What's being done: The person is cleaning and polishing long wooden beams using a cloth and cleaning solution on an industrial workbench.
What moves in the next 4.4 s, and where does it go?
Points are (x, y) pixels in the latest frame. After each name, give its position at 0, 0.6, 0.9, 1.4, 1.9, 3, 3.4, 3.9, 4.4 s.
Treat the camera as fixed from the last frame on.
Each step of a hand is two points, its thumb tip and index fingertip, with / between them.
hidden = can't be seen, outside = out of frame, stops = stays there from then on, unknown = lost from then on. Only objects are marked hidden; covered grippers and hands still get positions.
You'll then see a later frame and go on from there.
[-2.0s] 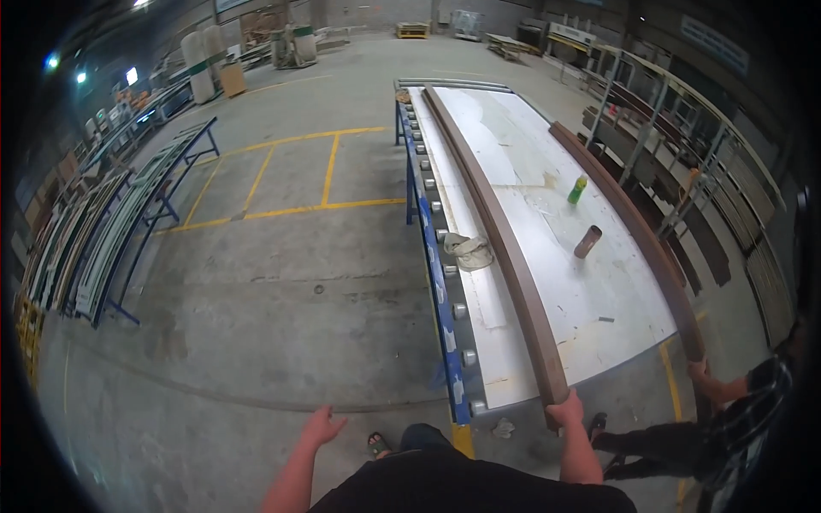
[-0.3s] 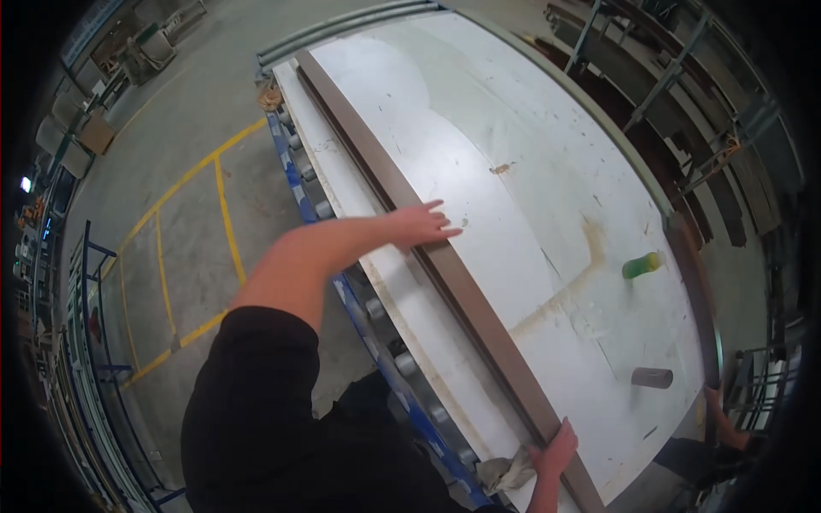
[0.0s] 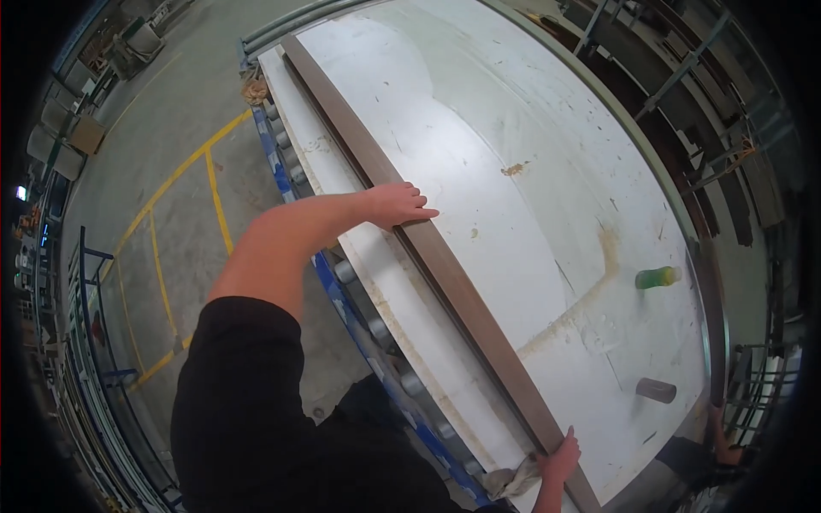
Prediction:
stack of long brown wooden planks: (434, 256) (454, 335) (457, 334) (499, 396) (497, 405) (461, 392) (445, 382) (444, 381) (455, 382)
left hand: (396, 225)/(433, 214) (390, 214)/(400, 211) (386, 226)/(418, 206) (512, 436)/(550, 424) (535, 451)/(557, 442) (509, 441)/(533, 433) (487, 435)/(513, 426) (480, 426)/(505, 421) (506, 439)/(533, 421)
right hand: (537, 456)/(573, 429) (530, 445)/(552, 431) (529, 447)/(563, 436) outside outside outside outside outside (490, 492)/(514, 497)

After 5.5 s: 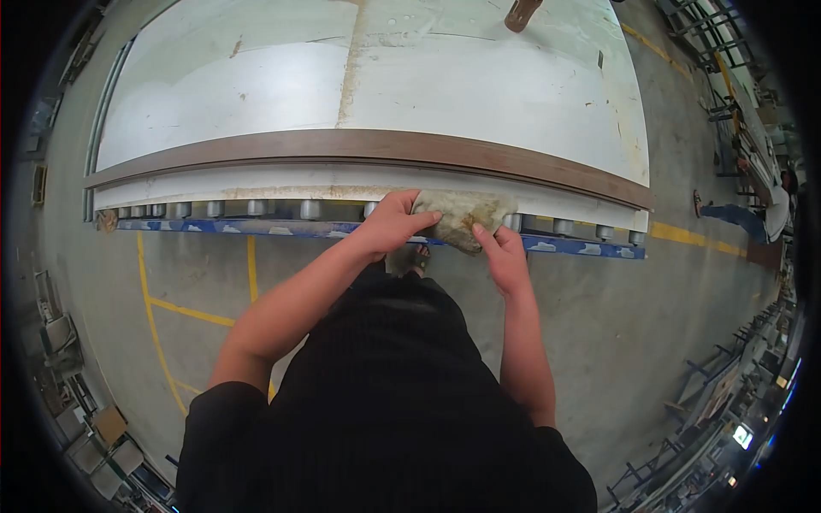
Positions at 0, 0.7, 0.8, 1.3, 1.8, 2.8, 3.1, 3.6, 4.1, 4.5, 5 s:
grey-green cloth: (459, 218) (359, 230) (330, 251) (284, 193) (264, 40) (278, 175) (283, 177) (318, 160) (326, 168) (366, 162) (382, 137)
green plastic bottle: outside outside outside outside outside outside (385, 64) (306, 167) (307, 205) (352, 176) (447, 128)
left hand: (442, 218)/(449, 210) (338, 249)/(299, 182) (328, 277)/(320, 211) (255, 188)/(263, 142) (156, 37)/outside (262, 156)/(266, 154) (261, 171)/(274, 164) (282, 144)/(308, 139) (286, 141)/(316, 142) (328, 130)/(364, 137) (341, 109)/(374, 107)
right hand: (478, 222)/(469, 224) (360, 257)/(363, 238) (331, 272)/(331, 256) (358, 149)/(357, 128) (402, 33)/(403, 29) outside (391, 76)/(395, 65) (314, 187)/(348, 171) (312, 221)/(346, 212) (354, 202)/(388, 192) (441, 146)/(456, 136)

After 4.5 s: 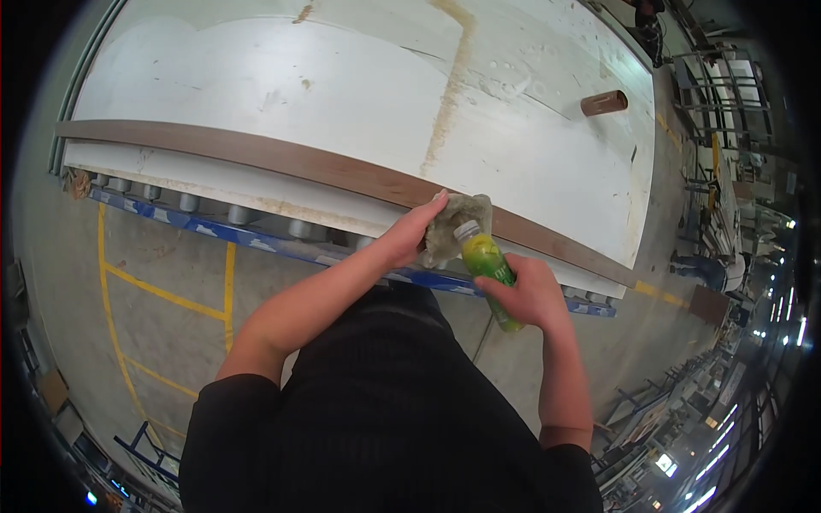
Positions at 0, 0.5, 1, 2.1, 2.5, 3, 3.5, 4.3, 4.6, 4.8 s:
grey-green cloth: (455, 223) (489, 206) (455, 245) (533, 244) (447, 199) (539, 236) (598, 259) (648, 265) (582, 251) (590, 259)
green plastic bottle: (489, 269) (552, 231) (571, 135) stops
left hand: (444, 191)/(471, 206) (464, 174)/(485, 177) (417, 225)/(439, 215) (480, 269)/(486, 245) (371, 179)/(367, 146) (464, 240)/(468, 193) (437, 222)/(450, 185) (434, 226)/(440, 188) (443, 224)/(455, 187) (445, 229)/(450, 191)
right hand: (478, 288)/(500, 280) (540, 242)/(545, 228) (557, 145)/(576, 145) (561, 240)/(561, 234) (410, 213)/(424, 181) (511, 242)/(521, 219) (577, 262)/(589, 244) (638, 270)/(643, 264) (556, 252)/(562, 233) (568, 258)/(575, 242)

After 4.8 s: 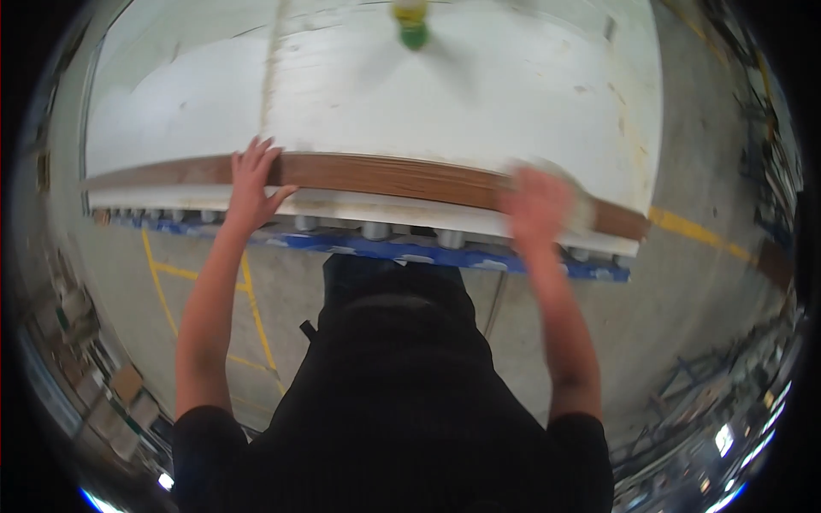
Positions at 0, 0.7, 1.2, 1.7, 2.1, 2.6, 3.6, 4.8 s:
stack of long brown wooden planks: (327, 171) (327, 171) (327, 171) (327, 171) (327, 171) (327, 171) (267, 153) (238, 143)
grey-green cloth: (549, 196) (403, 169) (279, 152) (272, 153) (349, 164) (333, 167) (179, 162) (176, 151)
left hand: (291, 188)/(279, 150) (237, 177)/(215, 138) (242, 178)/(233, 147) (166, 180)/(154, 156) (164, 181)/(151, 155) (177, 184)/(167, 158) (144, 183)/(136, 158) (129, 179)/(120, 159)
right hand: (507, 197)/(518, 172) (385, 182)/(385, 140) (275, 169)/(261, 135) (261, 182)/(251, 147) (327, 183)/(327, 148) (318, 176)/(319, 144) (175, 189)/(167, 165) (183, 174)/(165, 156)

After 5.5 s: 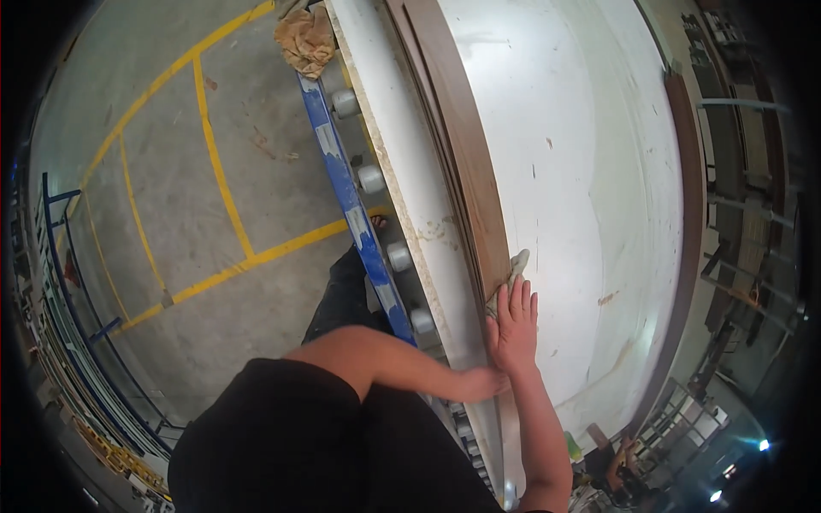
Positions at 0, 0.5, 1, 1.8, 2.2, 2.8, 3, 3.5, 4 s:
stack of long brown wooden planks: (495, 263) (503, 273) (517, 280) (515, 271) (513, 262) (508, 267) (506, 270) (507, 273) (490, 292)
grey-green cloth: (509, 282) (434, 46) (461, 70) (443, 75) outside (606, 82) (576, 92) outside (456, 162)
left hand: (491, 396)/(505, 388) (522, 369)/(536, 374) (515, 375)/(514, 370) (518, 360)/(516, 351) (514, 365)/(510, 360) (515, 359)/(511, 356) (517, 358)/(514, 353) (514, 362)/(512, 357) (534, 344)/(548, 340)
right hand: (489, 320)/(503, 286) (426, 82)/(423, 42) (457, 111)/(448, 69) (430, 122)/(421, 88) (400, 5)/outside (612, 78)/(609, 80) (589, 89)/(585, 91) (394, 25)/outside (454, 198)/(445, 151)

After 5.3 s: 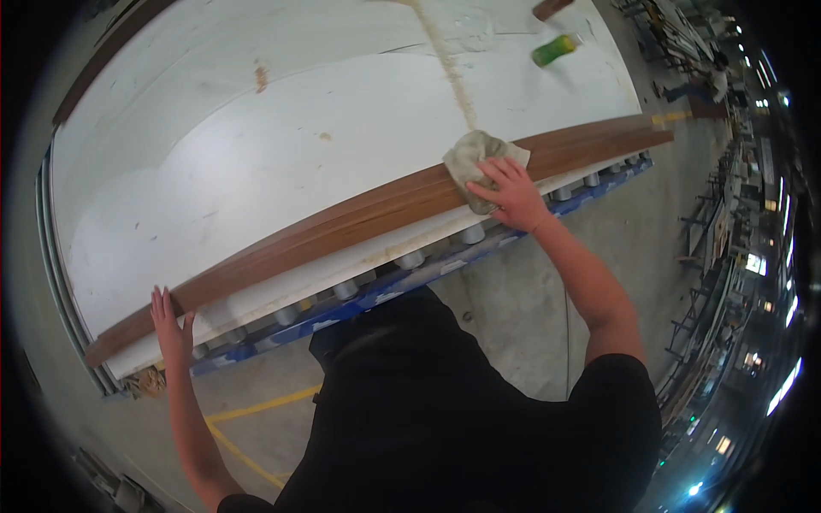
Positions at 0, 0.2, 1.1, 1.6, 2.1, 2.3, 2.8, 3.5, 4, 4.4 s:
stack of long brown wooden planks: (391, 205) (414, 194) (374, 210) (372, 209) (450, 178) (470, 171) (438, 185) (469, 175) (394, 213) (357, 208)
grey-green cloth: (484, 167) (475, 165) (441, 182) (467, 175) (524, 155) (559, 147) (491, 158) (612, 118) (605, 127) (600, 111)
left hand: (189, 313)/(164, 286) (264, 285)/(240, 241) (239, 290)/(222, 254) (261, 281)/(235, 244) (332, 246)/(324, 202) (288, 265)/(282, 222) (234, 295)/(224, 257) (236, 311)/(222, 285) (252, 309)/(238, 274) (238, 278)/(229, 233)
right hand: (492, 209)/(464, 187) (475, 209)/(455, 182) (442, 224)/(421, 198) (442, 220)/(443, 180) (522, 190)/(503, 164) (555, 182)/(548, 148) (476, 203)/(469, 161) (608, 114)/(614, 110) (603, 129)/(612, 119) (602, 103)/(600, 103)

